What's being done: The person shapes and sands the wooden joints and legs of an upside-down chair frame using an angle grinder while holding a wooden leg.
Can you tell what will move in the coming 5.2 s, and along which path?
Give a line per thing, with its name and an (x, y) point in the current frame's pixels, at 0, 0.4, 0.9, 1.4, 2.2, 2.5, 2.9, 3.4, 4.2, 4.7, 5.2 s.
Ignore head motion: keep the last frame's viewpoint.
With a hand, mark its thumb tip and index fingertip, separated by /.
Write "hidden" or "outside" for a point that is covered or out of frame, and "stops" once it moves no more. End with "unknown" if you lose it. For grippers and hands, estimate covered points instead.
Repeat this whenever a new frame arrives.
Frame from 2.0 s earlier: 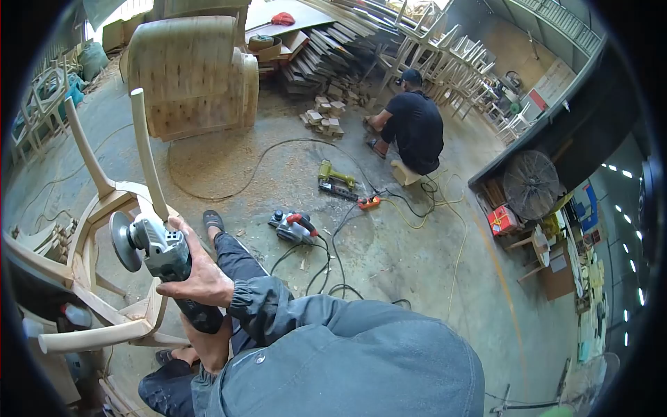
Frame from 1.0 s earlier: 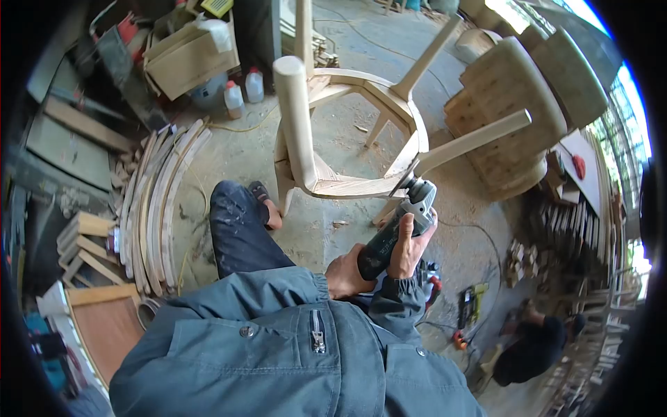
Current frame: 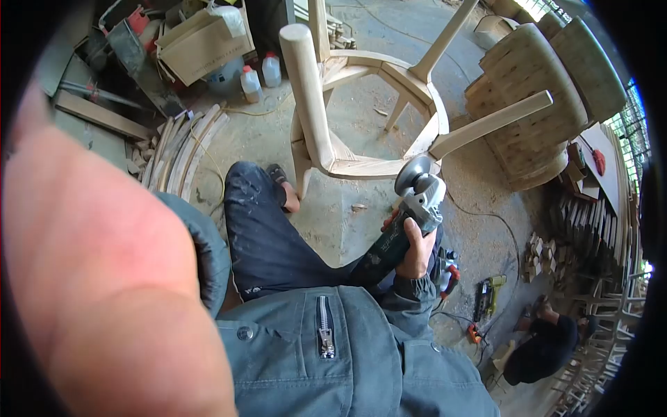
angle grinder: (413, 214) (411, 212) (409, 210) (407, 208) (370, 188) (357, 184) (353, 183) (359, 182) (357, 175) (359, 176) (367, 177)
right hand: (407, 221)/(411, 206) (404, 232)/(403, 213) (408, 239)/(404, 222) (404, 227)/(410, 209) (354, 199)/(378, 183) (342, 194)/(368, 180) (337, 191)/(366, 177) (343, 189)/(372, 177) (339, 181)/(367, 171) (343, 184)/(373, 172) (351, 183)/(379, 173)

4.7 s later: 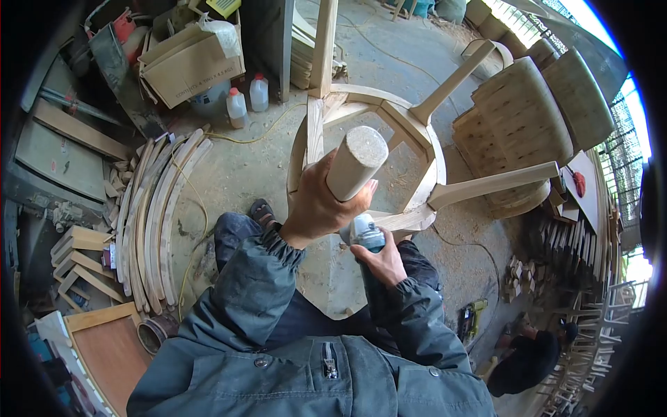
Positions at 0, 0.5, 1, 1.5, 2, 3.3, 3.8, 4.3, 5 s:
angle grinder: (368, 237) (376, 237) (382, 229) (386, 235) (427, 220) (400, 225) (391, 223) (367, 199) (376, 197)
round wooden chair frame: (372, 154) (379, 153) (391, 156) (428, 156) (430, 145) (442, 148) (451, 137) (435, 119) (436, 120)
left hand: (373, 193)/(361, 166) (373, 193)/(364, 163) (374, 189)/(363, 167) (365, 186)/(355, 175) (354, 189)/(349, 184) (364, 190)/(351, 177) stops
right hand: (354, 248)/(380, 230) (362, 246)/(386, 230) (371, 240)/(391, 224) (376, 247)/(392, 233) (421, 226)/(434, 221) (392, 237)/(409, 221) (384, 236)/(398, 216) (366, 216)/(375, 194) (375, 214)/(383, 192)

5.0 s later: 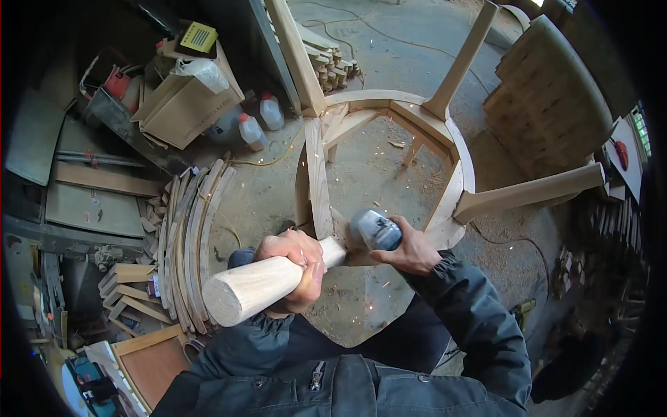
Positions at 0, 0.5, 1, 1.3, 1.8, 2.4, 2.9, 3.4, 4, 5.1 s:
angle grinder: (378, 231) (367, 237) (374, 245) (387, 239) (349, 209) (353, 212) (358, 213) (359, 216) (352, 219) (336, 196)
round wooden chair frame: (386, 172) (383, 163) (396, 166) (394, 169) (380, 158) (385, 166) (384, 158) (382, 164) (384, 161) (354, 134)
right hand: (374, 254)/(391, 221) (363, 261)/(377, 225) (373, 269)/(386, 233) (382, 263)/(398, 228) (346, 230)/(360, 201) (347, 233)/(364, 204) (352, 235)/(370, 204) (354, 238)/(369, 205) (347, 243)/(362, 208) (342, 216)/(345, 187)

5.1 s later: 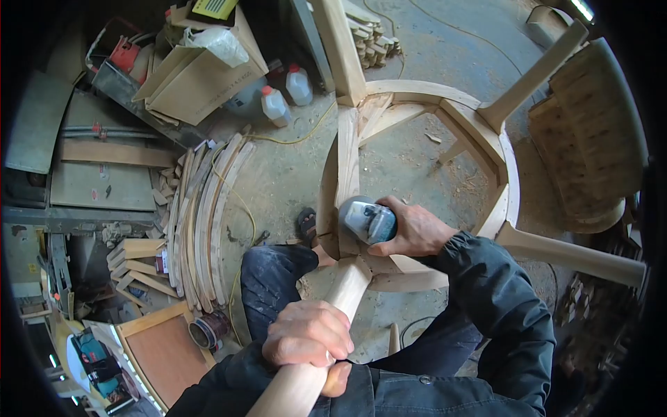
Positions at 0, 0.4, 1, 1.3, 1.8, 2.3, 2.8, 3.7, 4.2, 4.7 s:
angle grinder: (369, 221) (344, 235) (344, 236) (376, 240) (372, 243) (418, 280) (404, 280) (381, 249) (419, 292) (407, 251)
round wooden chair frame: (417, 182) (400, 162) (418, 177) (429, 187) (441, 222) (439, 254) (449, 262) (454, 266) (455, 279) (447, 264)
left hand: (353, 368)/(323, 358) (358, 367)/(325, 354) (356, 365)/(324, 357) (353, 360)/(323, 356) (355, 355)/(323, 355) (346, 349)/(319, 351) (348, 353)/(320, 353) (344, 348)/(319, 348) (347, 347)/(323, 351) (345, 352)/(319, 355)
right hand: (375, 252)/(380, 208) (363, 259)/(350, 222) (363, 259)/(345, 219) (388, 270)/(382, 224) (372, 275)/(381, 227) (407, 310)/(432, 269) (398, 311)/(420, 269) (373, 277)/(399, 235) (409, 319)/(435, 277) (397, 281)/(418, 240)

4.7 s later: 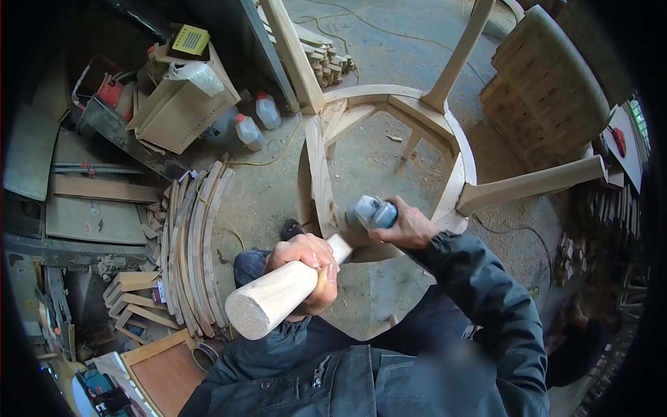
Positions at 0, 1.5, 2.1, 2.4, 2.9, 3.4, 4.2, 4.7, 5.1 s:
angle grinder: (376, 214) (357, 215) (400, 263) (380, 252) (386, 266) (444, 243) (501, 305) (510, 315) (499, 329)
left hand: (331, 267)/(309, 262) (330, 265)/(308, 259) (333, 256)/(319, 254) (330, 249)/(321, 251) (327, 242)/(322, 245) (328, 263)/(310, 255) (302, 261)/(288, 257) (222, 149)/(205, 125) (532, 258)/(527, 213)
right hand: (373, 238)/(386, 206) (357, 237)/(371, 203) (391, 286)/(416, 256) (370, 272)/(397, 242) (376, 286)/(404, 257) (435, 259)/(460, 239) (501, 302)/(509, 294) (532, 307)/(524, 297) (519, 326)/(511, 309)

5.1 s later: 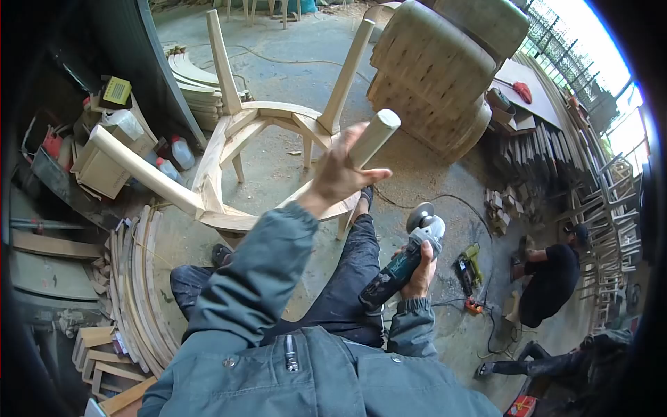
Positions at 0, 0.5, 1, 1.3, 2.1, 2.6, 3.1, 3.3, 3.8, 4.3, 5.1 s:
angle grinder: (413, 255) (422, 271) (348, 232) (290, 221) (283, 214) (291, 216) (282, 219) (277, 222) (266, 235) (269, 222) (277, 224)
round wooden chair frame: (276, 167) (292, 177) (271, 166) stops
left hand: (384, 164)/(363, 135) (341, 256)/(332, 246) (190, 202)/(180, 195) (272, 234)/(296, 248) (280, 212)/(298, 220) (297, 213)/(309, 215) (287, 216)/(302, 218) (276, 218)/(293, 218) (265, 233)/(280, 230) (266, 219)/(288, 221) (276, 220)/(293, 222)
right hand: (428, 242)/(418, 237) (446, 263)/(425, 256) (346, 246)/(356, 220) (283, 235)/(294, 212) (285, 228)/(298, 206) (292, 227)/(299, 210) (283, 233)/(292, 215) (281, 235)/(292, 216) (270, 248)/(277, 223) (273, 236)/(280, 212) (278, 238)/(287, 214)

